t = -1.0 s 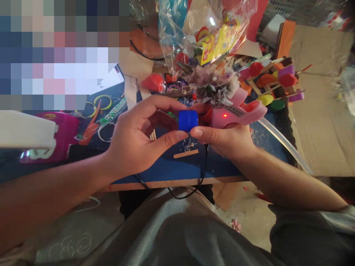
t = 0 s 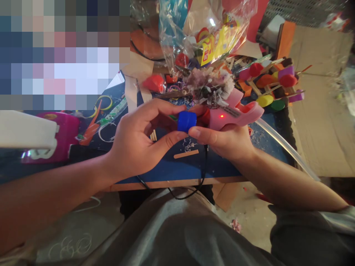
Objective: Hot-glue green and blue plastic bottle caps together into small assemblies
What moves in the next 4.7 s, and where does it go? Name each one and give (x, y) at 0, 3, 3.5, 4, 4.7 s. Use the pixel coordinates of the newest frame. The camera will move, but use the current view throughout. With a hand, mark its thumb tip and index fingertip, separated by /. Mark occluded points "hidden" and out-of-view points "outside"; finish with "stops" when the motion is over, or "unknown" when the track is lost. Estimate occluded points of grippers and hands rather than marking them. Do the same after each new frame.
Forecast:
pink hot glue gun: (227, 115) (232, 118) (228, 121) (237, 123) (244, 119)
left hand: (191, 141)/(187, 115) (189, 134)/(198, 117) (189, 138)/(199, 119) (183, 136)/(190, 118) (185, 136)/(192, 120)
right hand: (182, 132)/(188, 117) (186, 132)/(191, 113) (178, 131)/(185, 112) (181, 137)/(193, 116) (201, 119)/(199, 125)

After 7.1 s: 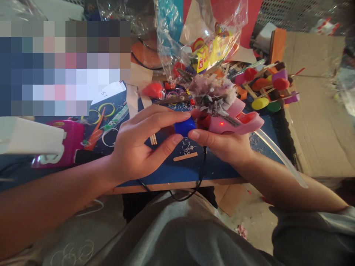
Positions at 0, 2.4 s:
left hand: (179, 137)/(201, 117) (187, 144)/(188, 119)

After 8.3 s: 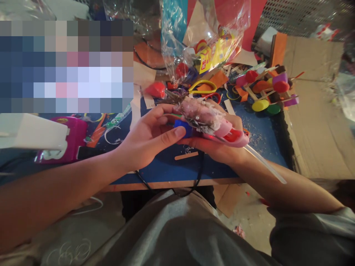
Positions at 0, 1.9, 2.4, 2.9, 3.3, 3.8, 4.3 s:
pink hot glue gun: (218, 134) (220, 125) (225, 121) (229, 116) (225, 118) (227, 115) (228, 111)
blue bottle cap with green stem: (179, 127) (179, 125) (180, 120) (176, 114) (178, 119) (177, 122) (170, 112)
blue bottle cap: (187, 130) (188, 124) (191, 118) (194, 112) (193, 115) (196, 115) (197, 110)
left hand: (189, 129)/(183, 114) (191, 132)/(181, 115) (193, 134)/(181, 117) (188, 127)/(172, 109) (192, 136)/(173, 114) (184, 137)/(176, 119) (179, 125)/(169, 106)
right hand: (174, 144)/(182, 131) (178, 140)/(176, 109) unknown

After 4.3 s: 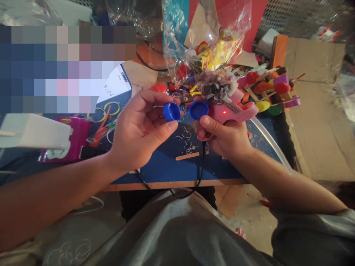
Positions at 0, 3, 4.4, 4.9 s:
pink hot glue gun: (229, 112) (220, 129) (226, 121) (225, 123)
blue bottle cap with green stem: (171, 112) (183, 127) (184, 120) (185, 126)
blue bottle cap: (199, 111) (177, 150) (177, 143) (179, 147)
left hand: (181, 125)/(171, 106) (201, 140)/(187, 131) (197, 130)/(186, 125) (201, 138)/(188, 131)
right hand: (199, 118)/(198, 122) (182, 140)/(194, 135) (191, 135)/(198, 122) (185, 145)/(198, 127)

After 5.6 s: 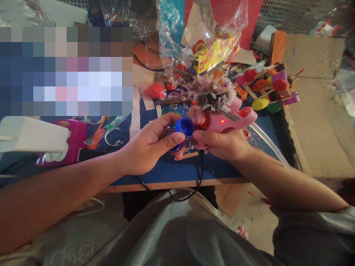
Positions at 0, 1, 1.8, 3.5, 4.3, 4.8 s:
blue bottle cap with green stem: (185, 127) (184, 128) (180, 124) (182, 126) (181, 124) (180, 118)
blue bottle cap: (176, 148) (176, 149) (174, 145) (185, 111) (183, 112) hidden
left hand: (197, 138)/(186, 132) (198, 140)/(184, 130) (196, 132)/(178, 130) (192, 131)/(185, 119) (190, 127)/(180, 117) (188, 119)/(175, 109)
right hand: (188, 142)/(201, 124) (184, 149)/(191, 131) (190, 130)/(192, 129) unknown

